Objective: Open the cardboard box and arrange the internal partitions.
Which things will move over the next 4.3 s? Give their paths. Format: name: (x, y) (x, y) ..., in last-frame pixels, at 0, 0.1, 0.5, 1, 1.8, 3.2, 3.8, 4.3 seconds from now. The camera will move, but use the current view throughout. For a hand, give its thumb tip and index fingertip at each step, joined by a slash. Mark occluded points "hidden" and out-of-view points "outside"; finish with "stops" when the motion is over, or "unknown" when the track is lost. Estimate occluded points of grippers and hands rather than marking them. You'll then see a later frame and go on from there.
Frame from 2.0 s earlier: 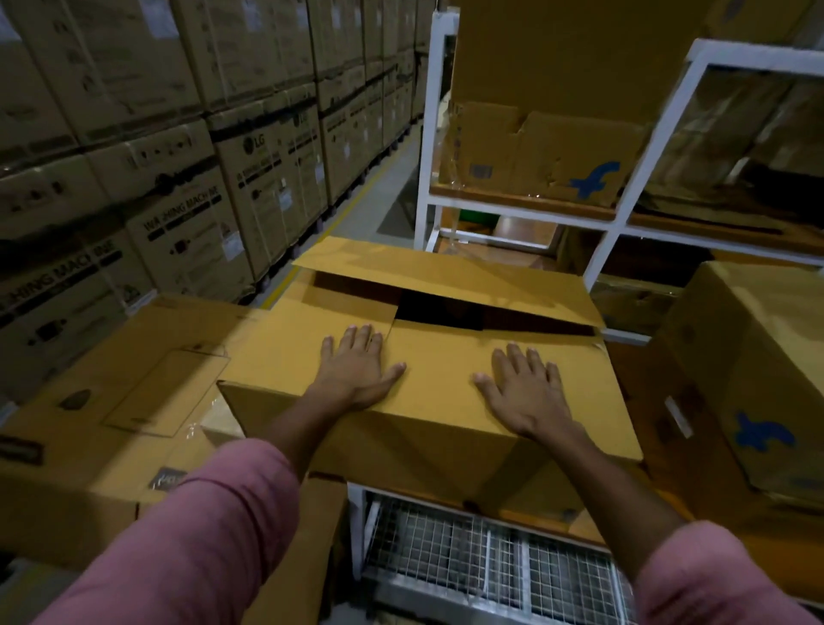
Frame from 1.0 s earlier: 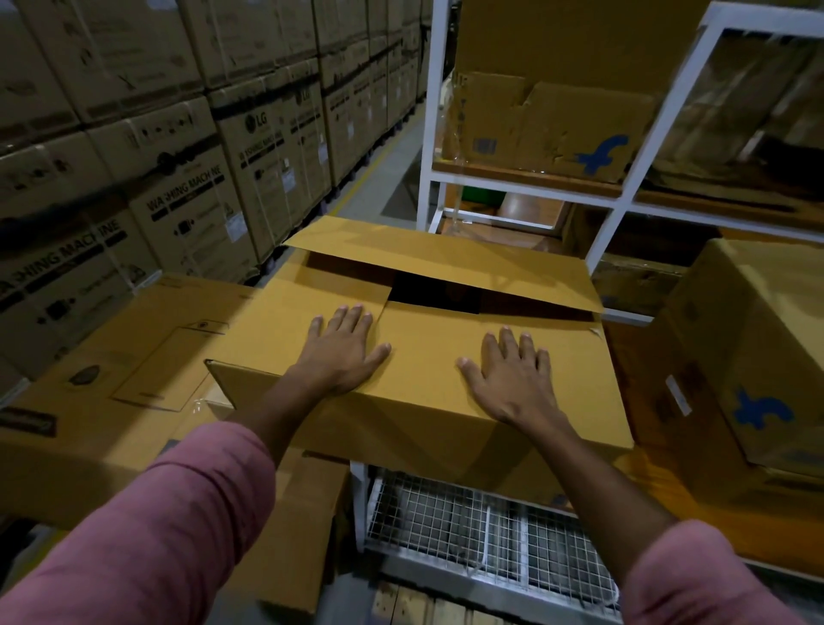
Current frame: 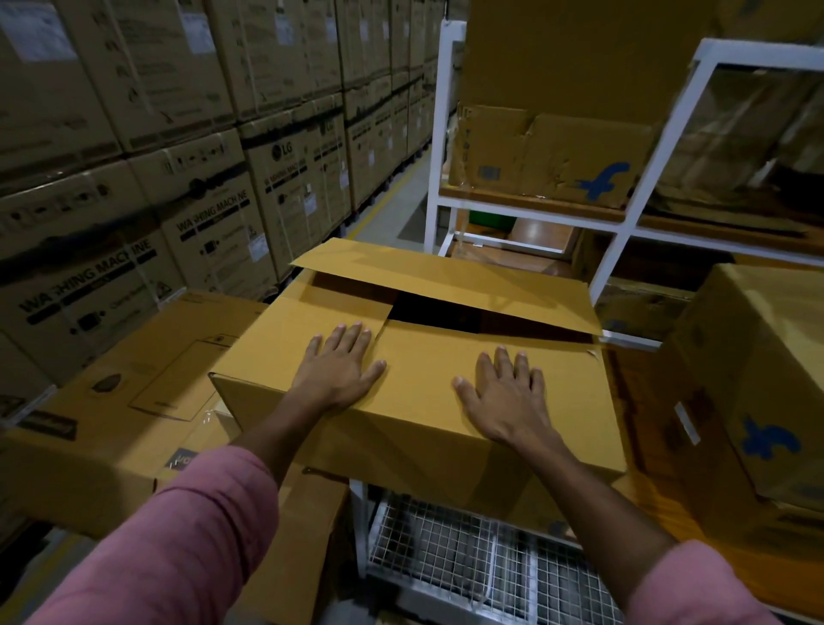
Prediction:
large plain yellow-brown cardboard box: (422, 378) (422, 378) (422, 378) (428, 362) (430, 305) (454, 334) (432, 341) (393, 332)
left hand: (379, 359)/(367, 324) (379, 359)/(367, 325) (382, 355)/(368, 324) (412, 312)/(394, 287) (436, 255)/(422, 235) (393, 316)/(387, 273) (315, 328)/(299, 277) (286, 328)/(270, 314)
right hand: (461, 377)/(485, 350) (462, 378)/(483, 351) (473, 382)/(483, 353) (454, 328)/(469, 306) (446, 244)/(464, 222) (393, 324)/(393, 298) (306, 357)/(305, 338) (292, 332)/(295, 318)

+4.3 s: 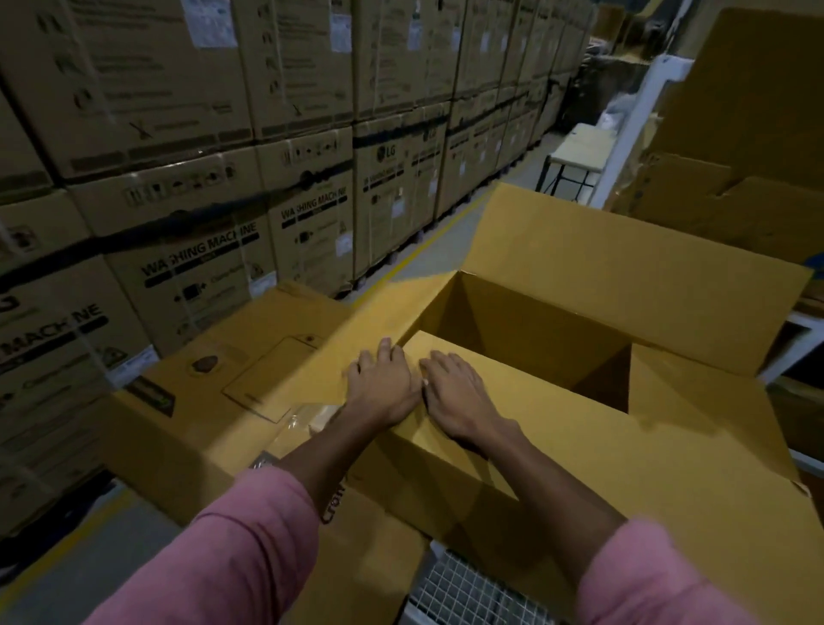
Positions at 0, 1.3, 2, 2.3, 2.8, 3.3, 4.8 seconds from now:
large plain yellow-brown cardboard box: (560, 419) (634, 492) (595, 505) (585, 485) (552, 476) (553, 483) (543, 485)
left hand: (417, 372)/(397, 349) (575, 315)/(547, 331) (542, 542)/(524, 504) (525, 536)/(506, 513) (486, 522)/(474, 505) (598, 487)/(573, 498) outside/(668, 593)
right hand: (424, 379)/(424, 360) (659, 370)/(663, 398) (581, 580)/(577, 528) (580, 576)/(578, 541) (541, 563)/(542, 530) (547, 568)/(545, 530) (744, 602)/(757, 578)

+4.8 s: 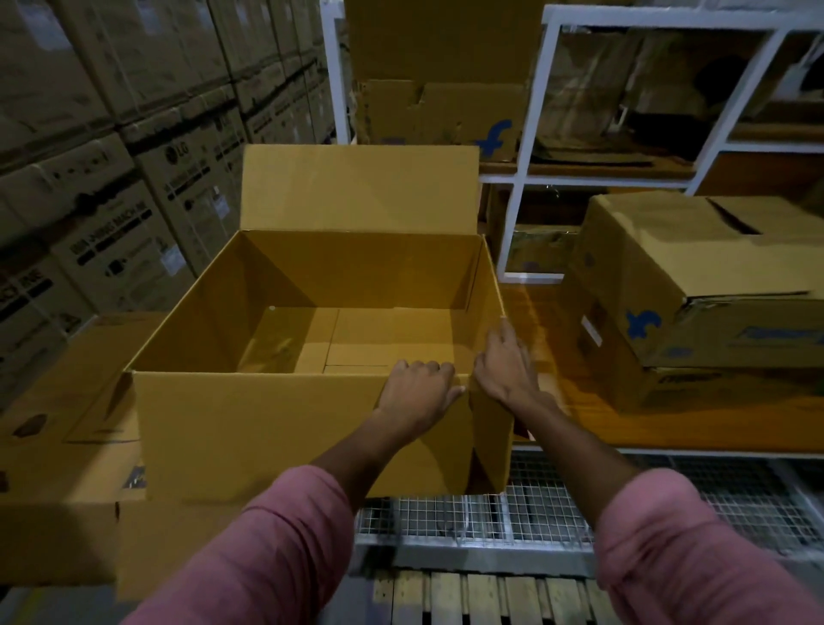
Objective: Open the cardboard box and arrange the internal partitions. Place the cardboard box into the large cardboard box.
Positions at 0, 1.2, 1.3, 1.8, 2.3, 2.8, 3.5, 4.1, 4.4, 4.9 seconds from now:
large plain yellow-brown cardboard box: (341, 348) (337, 340) (340, 343) (334, 348) (313, 345) stops
medium Flipkart cardboard box: (708, 277) (708, 277) (708, 277) (708, 277) (708, 277) (708, 277) (740, 275) (727, 277) (703, 277) (705, 278)
left hand: (461, 386)/(441, 375) (409, 392)/(396, 373) (411, 393)/(395, 372) (496, 349)/(474, 306) (581, 274)/(569, 233) (701, 247)/(669, 222) (709, 239)/(665, 222) (691, 238)/(652, 221) (663, 235)/(631, 220) (662, 235)/(625, 220)
right hand: (479, 355)/(489, 341) (490, 354)/(497, 324) (491, 354)/(498, 324) (502, 324)/(521, 295) (591, 237)/(603, 217) (741, 223)/(747, 213) (803, 239)/(797, 239) (785, 244)/(781, 239) (779, 245)/(769, 240) (796, 240)/(783, 236)

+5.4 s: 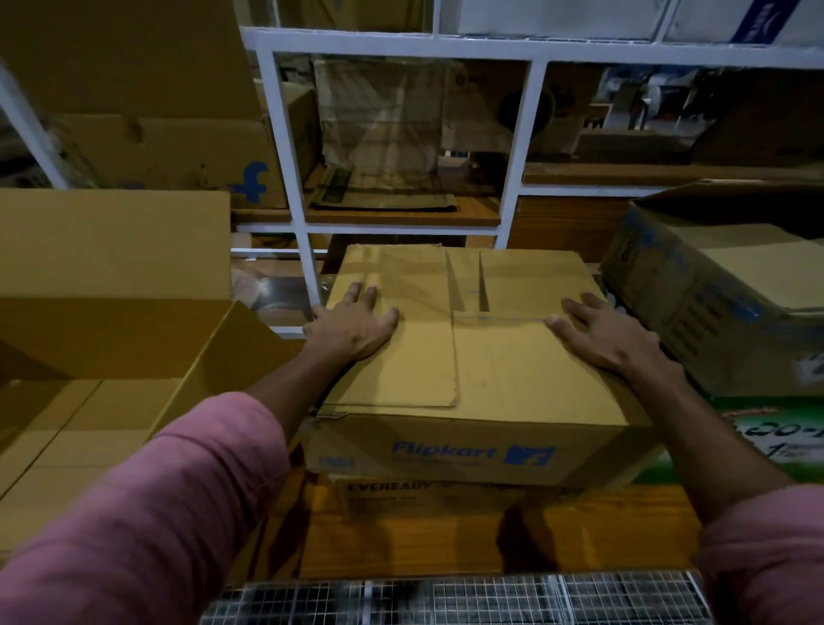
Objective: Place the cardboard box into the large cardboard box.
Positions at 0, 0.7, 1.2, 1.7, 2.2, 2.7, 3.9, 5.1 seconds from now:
medium Flipkart cardboard box: (470, 350) (263, 284) outside outside outside (19, 430) outside (4, 428)
left hand: (398, 308)/(371, 287) (132, 214)/(117, 194) outside outside outside outside outside outside
right hand: (551, 315)/(565, 300) (351, 225)/(383, 208) outside/(62, 232) outside/(33, 298) outside/(76, 357) (63, 415)/(120, 390) outside outside

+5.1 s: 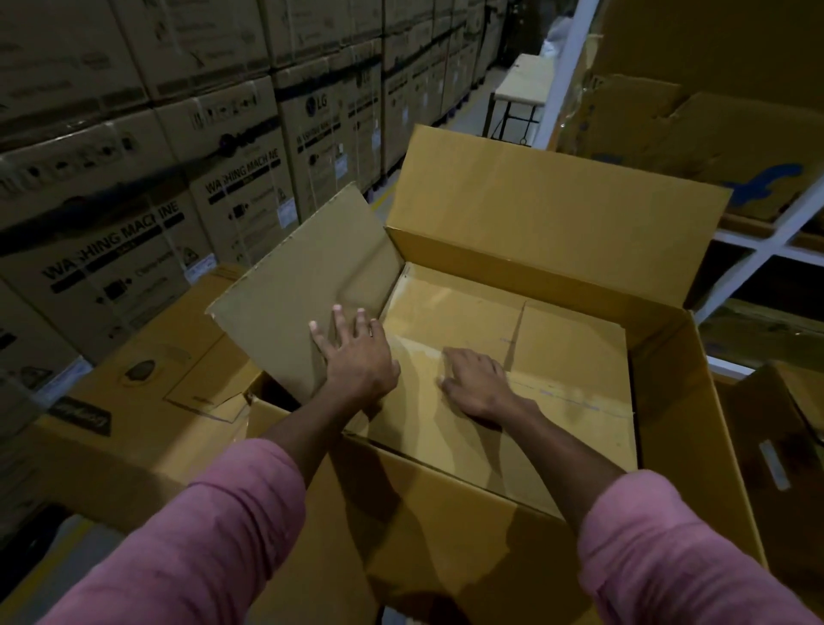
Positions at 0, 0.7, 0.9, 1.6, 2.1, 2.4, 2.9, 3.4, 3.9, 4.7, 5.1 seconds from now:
medium Flipkart cardboard box: (489, 384) (487, 390) (492, 391) (501, 393) (502, 399) (500, 408) (498, 420) (519, 416) (561, 433) (588, 429) (576, 421)
left hand: (397, 358)/(371, 316) (441, 360)/(409, 329) (439, 373)/(401, 343) (472, 297)/(457, 315) (478, 401)/(474, 386) (467, 440)/(459, 409) (473, 442)/(462, 391) (506, 402)/(481, 380) (585, 409)/(562, 393) (759, 463)/(691, 413) (632, 416)/(593, 394)
right hand: (438, 377)/(444, 349) (456, 370)/(463, 343) (457, 382)/(461, 355) (525, 322)/(509, 327) (523, 444)/(508, 441) (502, 467)/(492, 445) (509, 471)/(503, 459) (533, 435)/(506, 413) (595, 368)/(597, 363) (725, 438)/(707, 420) (620, 399)/(619, 394)

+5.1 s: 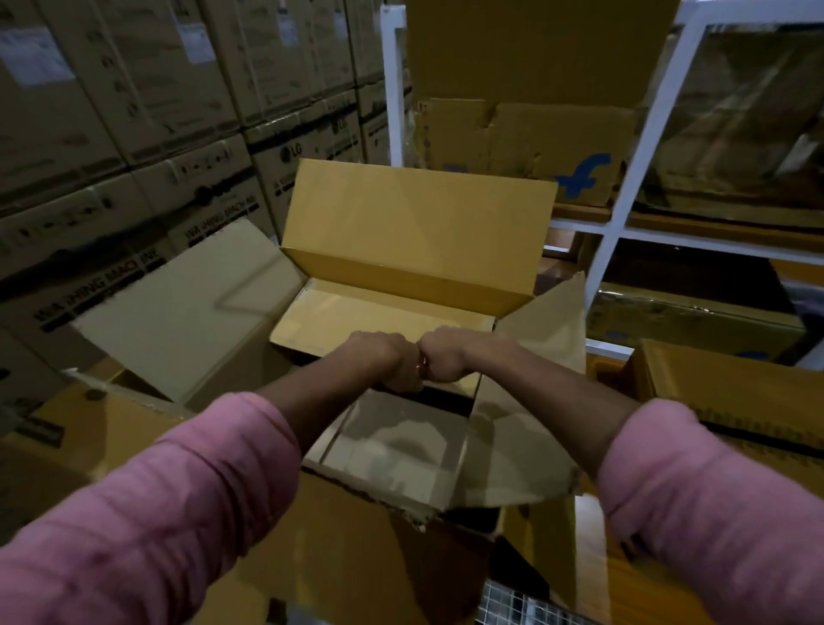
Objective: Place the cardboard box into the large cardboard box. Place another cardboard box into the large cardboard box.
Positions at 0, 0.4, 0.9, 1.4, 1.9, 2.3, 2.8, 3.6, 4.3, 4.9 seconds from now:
medium Flipkart cardboard box: (373, 393) (377, 410) (382, 408) (401, 412) (398, 414) (388, 398) (362, 363) stops
left hand: (420, 385)/(402, 371) (346, 375)/(329, 373) (371, 292)/(366, 269) (378, 285)/(382, 236) (372, 290)/(377, 248) (395, 294)/(397, 254) (473, 308)/(463, 258) (714, 438)/(709, 355) (814, 489)/(763, 422) (764, 468)/(718, 414)
right hand: (418, 372)/(430, 369) (404, 432)/(408, 397) (400, 316)/(407, 265) (423, 289)/(431, 249) (415, 285)/(425, 260) (413, 287)/(427, 257) (485, 280)/(511, 248) (726, 403)/(764, 385) outside outside

